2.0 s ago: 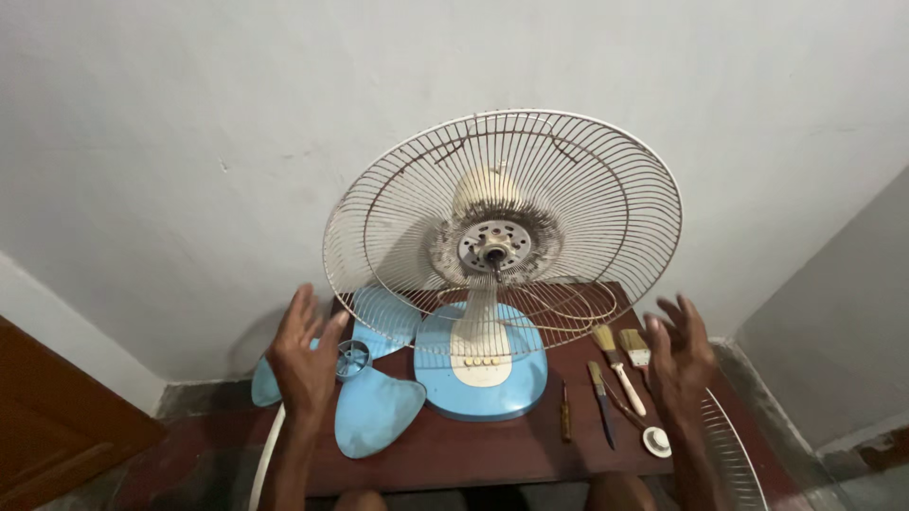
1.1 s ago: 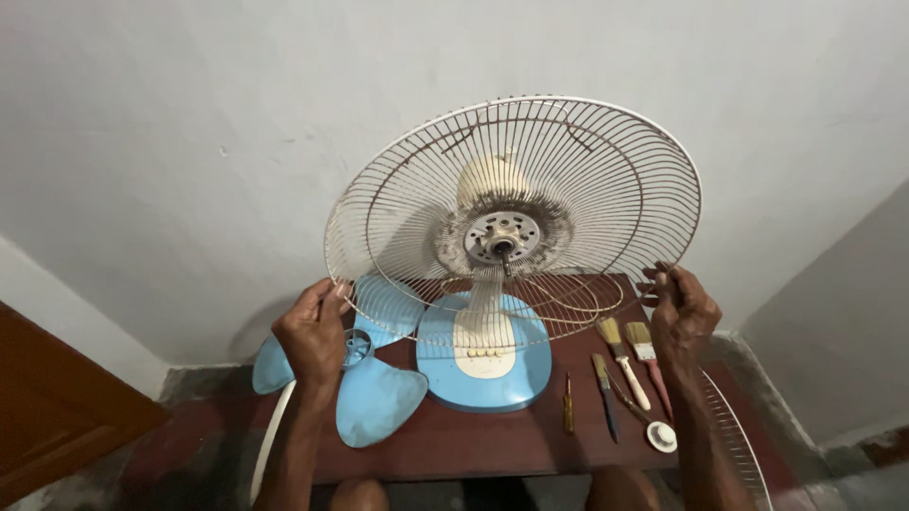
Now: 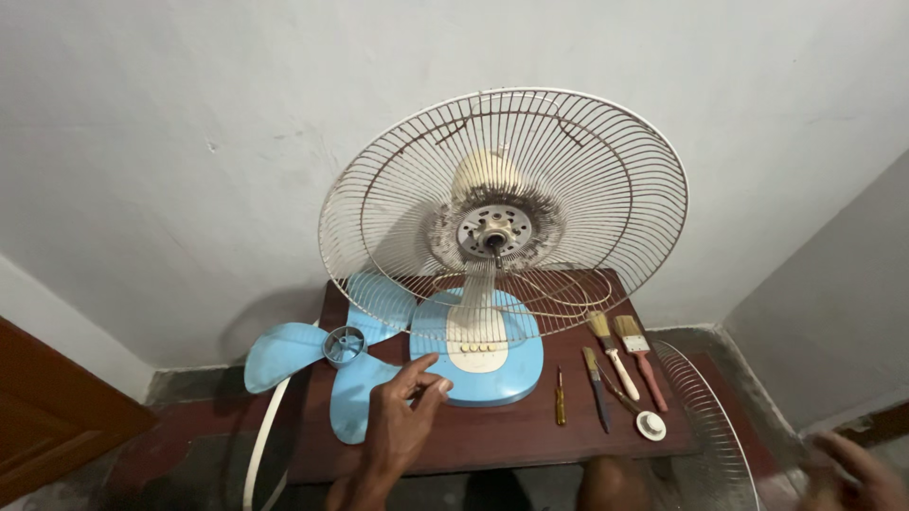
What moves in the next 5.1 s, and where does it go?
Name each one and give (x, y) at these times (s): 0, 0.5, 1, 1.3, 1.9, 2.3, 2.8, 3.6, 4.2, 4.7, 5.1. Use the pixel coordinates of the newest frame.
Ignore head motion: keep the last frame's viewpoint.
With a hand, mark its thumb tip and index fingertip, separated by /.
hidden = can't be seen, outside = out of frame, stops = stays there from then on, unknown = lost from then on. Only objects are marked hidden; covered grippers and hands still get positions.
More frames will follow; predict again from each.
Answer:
white paper outer wrapper: hidden (697, 465) (697, 465) (608, 426) (563, 423) (542, 427) (540, 429) (534, 436) (531, 444) (536, 454) (546, 439)
left hand: (443, 387)/(432, 356) (469, 301)/(473, 292) (549, 408)/(548, 402) (555, 453)/(554, 452) (537, 427)/(548, 431) (529, 428)/(542, 434) (527, 431)/(540, 434) (527, 437)/(532, 435) (517, 439)/(529, 445) (521, 442)/(533, 442) (536, 424)/(544, 424)
right hand: (813, 446)/(819, 441) outside/(820, 506) (660, 461)/(658, 445) (616, 431)/(614, 430) (579, 445)/(588, 442) (555, 439)/(553, 433) (549, 444)/(553, 432) (537, 457)/(540, 436) (531, 462)/(540, 443) (547, 458)/(545, 453) (593, 435)/(594, 435)

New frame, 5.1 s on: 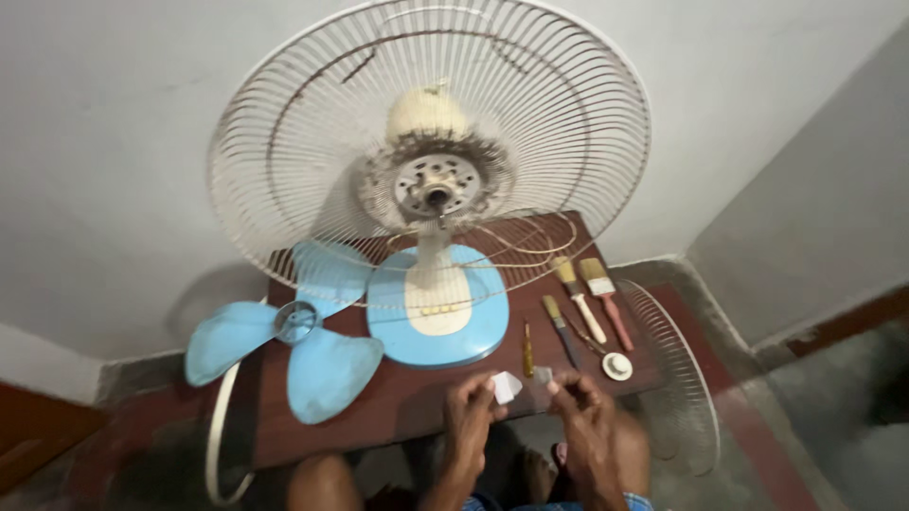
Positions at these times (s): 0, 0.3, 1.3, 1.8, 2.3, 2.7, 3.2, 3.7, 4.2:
translucent inner blade wrapper: (543, 376) (547, 360) (513, 371) (518, 377) (519, 380) (519, 373) (595, 340) (448, 207) (390, 314)
steel razor blade: (543, 376) (551, 357) (515, 367) (521, 374) (529, 377) (531, 371) (596, 337) (447, 187) (439, 178)
left hand: (492, 377)/(501, 374) (530, 355)/(540, 371) (508, 370)/(508, 373) (516, 376)/(516, 384) (517, 372)/(518, 376) (520, 367)/(522, 370) (451, 304)/(457, 307) (225, 68)/outside (197, 82)/(185, 68)
right hand: (550, 382)/(551, 382) (577, 366)/(569, 357) (538, 375)/(538, 360) (535, 378)/(530, 373) (541, 383)/(543, 371) (548, 375)/(537, 368) (600, 335)/(599, 336) (458, 182)/(456, 176) (452, 180)/(455, 161)

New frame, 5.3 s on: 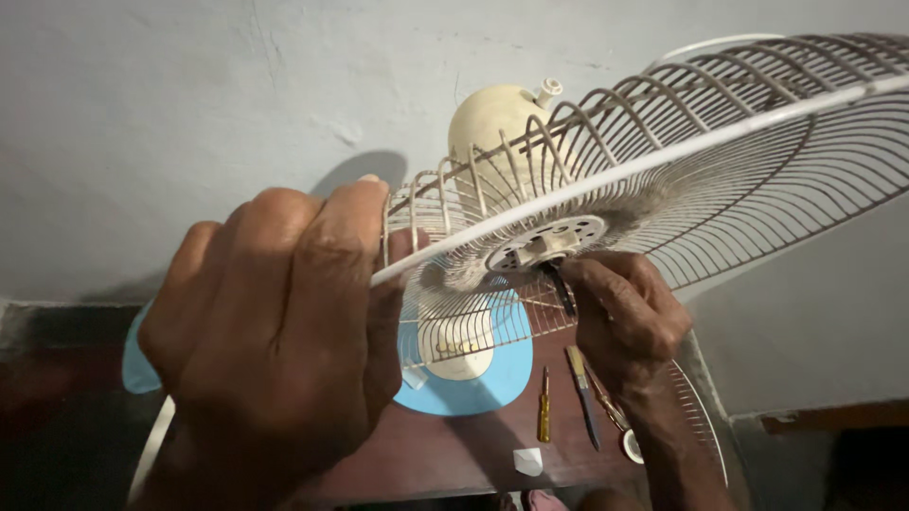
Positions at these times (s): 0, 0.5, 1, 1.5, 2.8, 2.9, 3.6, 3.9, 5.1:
table fan with white wire rear guard: (545, 246) (547, 252) (546, 256) (546, 255) (532, 262) (529, 262) (526, 263) (525, 266) (540, 270)
steel razor blade: (555, 267) hidden hidden hidden hidden hidden (550, 288) (554, 282) hidden
left hand: (412, 234)/(355, 183) (429, 252)/(374, 210) (413, 252)/(373, 215) (409, 258)/(370, 222) (385, 292)/(357, 252) (383, 289)/(359, 246) (387, 302)/(361, 248) (385, 296)/(363, 256) (356, 309)/(346, 258)
right hand: (565, 269)/(567, 265) (569, 273)/(566, 256) (575, 267)/(558, 262) (593, 273)/(590, 272) (587, 290)/(584, 286) (579, 285)/(574, 283) (576, 293)/(575, 288) (569, 291)/(568, 290) (577, 296)/(572, 291)

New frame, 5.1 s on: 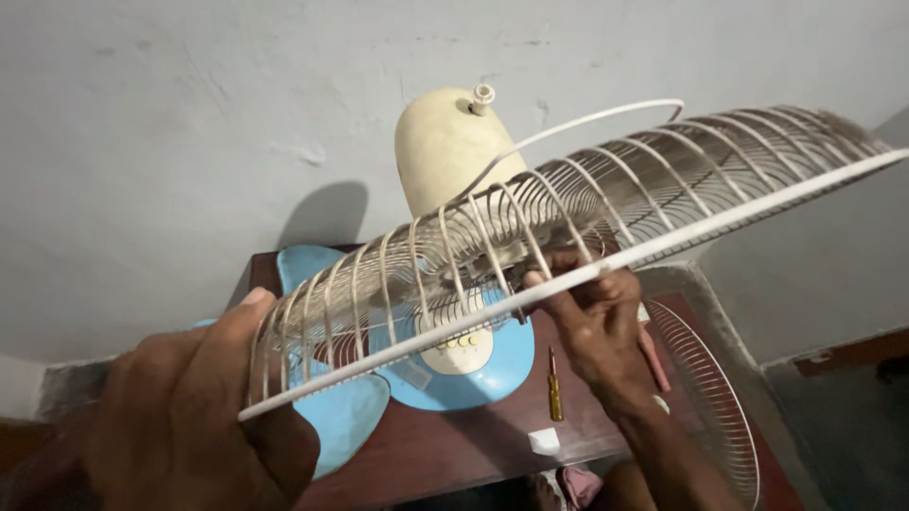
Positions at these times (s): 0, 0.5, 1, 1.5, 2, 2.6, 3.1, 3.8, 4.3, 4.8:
table fan with white wire rear guard: (497, 258) (490, 252) (494, 255) (485, 243) (487, 254) (489, 245) (499, 255) (490, 241) (490, 247) (493, 253)
steel razor blade: hidden (508, 269) (508, 270) (508, 270) (508, 270) (540, 264) (564, 332) (587, 395) stops
left hand: (267, 347)/(245, 302) (272, 340)/(239, 305) (275, 344)/(249, 305) (279, 351)/(241, 310) (265, 355)/(240, 315) (394, 355)/(383, 330) (500, 283)/(515, 281) (487, 275)/(494, 276) (487, 279)/(494, 281) (486, 285)/(487, 292)
right hand: (532, 281)/(529, 277) (520, 275)/(532, 291) (528, 281)/(522, 274) (528, 281)/(523, 275) (524, 283)/(522, 280) (555, 276)/(559, 253) (620, 347)/(619, 334) (588, 339)/(592, 331) (514, 267)/(517, 286) (519, 269)/(521, 290)

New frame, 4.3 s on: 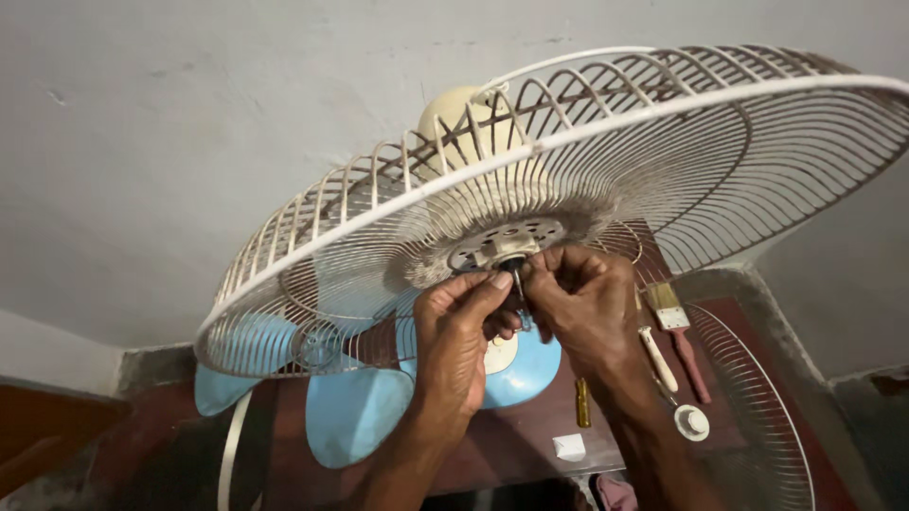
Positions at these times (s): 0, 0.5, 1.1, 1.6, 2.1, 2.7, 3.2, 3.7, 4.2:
table fan with white wire rear guard: (506, 247) (509, 254) (511, 255) (512, 251) (539, 271) (532, 264) (534, 260) (516, 267) (494, 273)
left hand: (502, 278)/(510, 281) (503, 285)/(504, 292) (499, 292)/(503, 297) (405, 366)/(309, 290) (282, 213)/(265, 211) (221, 190)/(245, 231) (300, 205)/(267, 217) (317, 204)/(277, 200) (329, 220)/(273, 219)
right hand: (529, 267)/(533, 286) (535, 269)/(537, 291) (540, 285)/(536, 292) (543, 316)/(547, 293) (523, 296)/(519, 287) (544, 285)/(541, 283) (540, 284)/(533, 288) (561, 288)/(547, 296) (563, 291)/(555, 303)

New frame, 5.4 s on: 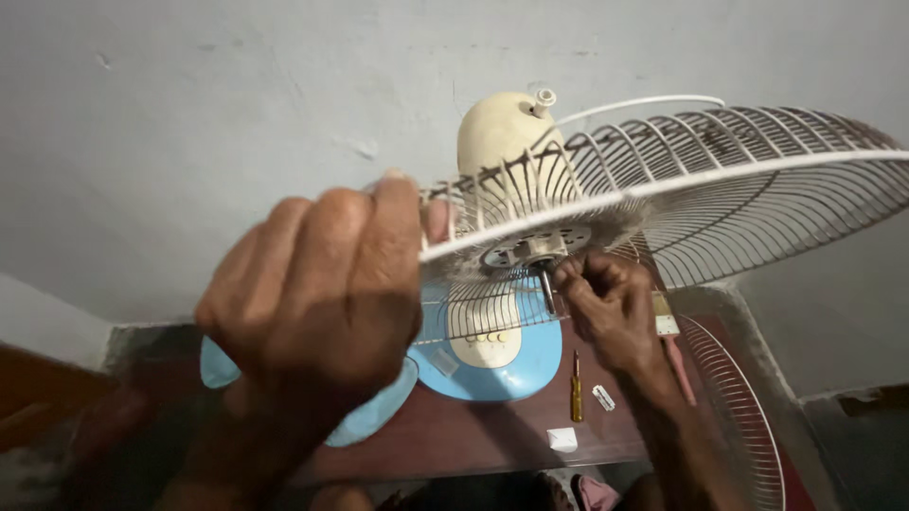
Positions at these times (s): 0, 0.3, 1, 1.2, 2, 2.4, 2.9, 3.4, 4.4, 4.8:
left hand: (443, 205)/(392, 185) (442, 217)/(394, 195) (442, 219)/(389, 201) (440, 216)/(386, 191) (435, 237)/(389, 228) (443, 239)/(393, 220) (432, 245)/(396, 221) (443, 308)/(424, 260) (549, 298)/(556, 293) (537, 307)/(550, 304)
right hand: (563, 275)/(563, 297) (563, 286)/(570, 312) (535, 279)/(537, 274) (542, 281)/(548, 281) (551, 290)/(549, 309) (578, 282)/(568, 291) (570, 291)/(571, 307) (562, 297)/(565, 318) (552, 317)/(558, 299) (627, 395)/(626, 378)

